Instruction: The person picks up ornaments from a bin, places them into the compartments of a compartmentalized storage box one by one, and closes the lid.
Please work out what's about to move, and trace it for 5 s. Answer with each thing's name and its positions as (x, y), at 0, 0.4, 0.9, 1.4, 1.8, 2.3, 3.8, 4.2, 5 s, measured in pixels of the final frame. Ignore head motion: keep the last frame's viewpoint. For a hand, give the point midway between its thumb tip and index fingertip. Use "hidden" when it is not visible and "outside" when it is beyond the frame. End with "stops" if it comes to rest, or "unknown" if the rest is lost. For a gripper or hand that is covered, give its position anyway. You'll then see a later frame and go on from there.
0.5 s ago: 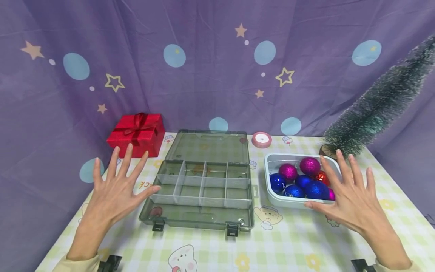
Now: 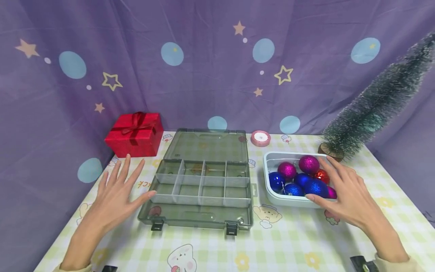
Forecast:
blue glitter ball ornament: (315, 190) (315, 190) (315, 188) (307, 179) (291, 173) (273, 166) (235, 174) stops
left hand: (145, 176) (146, 195) (144, 204) stops
right hand: (308, 177) (309, 184) (309, 184) (304, 177) (289, 169) (270, 163) (239, 162) (253, 160) (300, 160)

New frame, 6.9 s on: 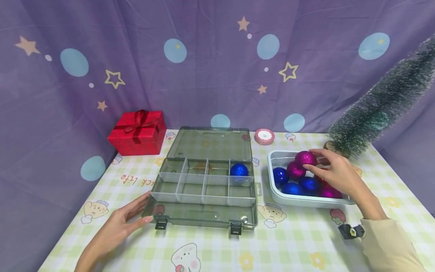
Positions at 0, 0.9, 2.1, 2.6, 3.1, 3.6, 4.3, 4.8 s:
pink glitter ball ornament: (305, 161) (273, 156) (230, 159) (221, 165) (220, 172) stops
right hand: (302, 159) (270, 155) (226, 158) (218, 159) (235, 157) (266, 158) (294, 166) (292, 168)

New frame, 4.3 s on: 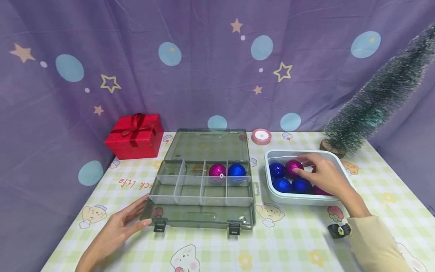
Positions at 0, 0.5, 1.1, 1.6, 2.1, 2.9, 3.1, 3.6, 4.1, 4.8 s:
pink glitter ball ornament: (294, 168) (293, 169) (293, 169) (294, 167) (288, 161) (266, 157) (260, 156) (242, 158) (223, 160) (200, 162)
right hand: (290, 164) (289, 167) (286, 166) (288, 164) (284, 158) (263, 155) (255, 153) (238, 156) (217, 159) (194, 160)

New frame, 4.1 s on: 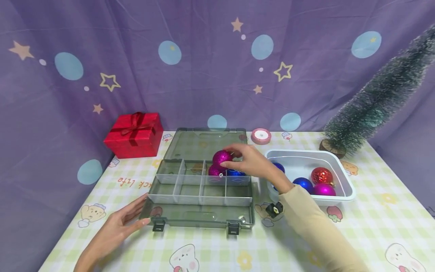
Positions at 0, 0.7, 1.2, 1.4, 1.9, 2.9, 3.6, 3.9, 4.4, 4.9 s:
pink glitter ball ornament: (222, 160) (200, 162) (193, 160) (192, 160) (194, 171) stops
right hand: (217, 158) (194, 159) (187, 157) (186, 157) (193, 154) (258, 154) (273, 167) (272, 167) (273, 167) (277, 164)

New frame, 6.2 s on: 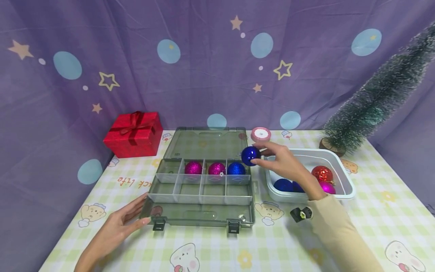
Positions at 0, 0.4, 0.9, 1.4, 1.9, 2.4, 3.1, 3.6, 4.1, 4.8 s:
shiny dark blue ball ornament: (251, 156) (236, 154) (224, 154) (210, 155) (199, 156) (189, 157) (176, 158) (173, 159) (173, 159) (171, 170)
right hand: (248, 154) (234, 152) (220, 152) (206, 153) (194, 154) (184, 155) (170, 156) (168, 157) (167, 157) (170, 155)

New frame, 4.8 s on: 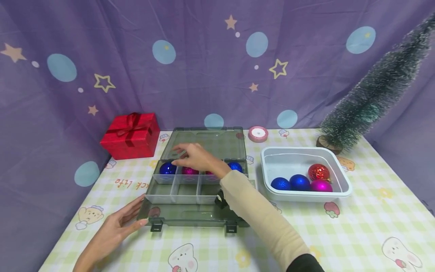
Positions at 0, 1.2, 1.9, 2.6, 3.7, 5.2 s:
matte blue ball ornament: (299, 183) (299, 183) (299, 183) (299, 183) (297, 175) (265, 165)
right hand: (167, 156) (247, 154) (286, 166) (294, 177) (293, 173) (261, 162)

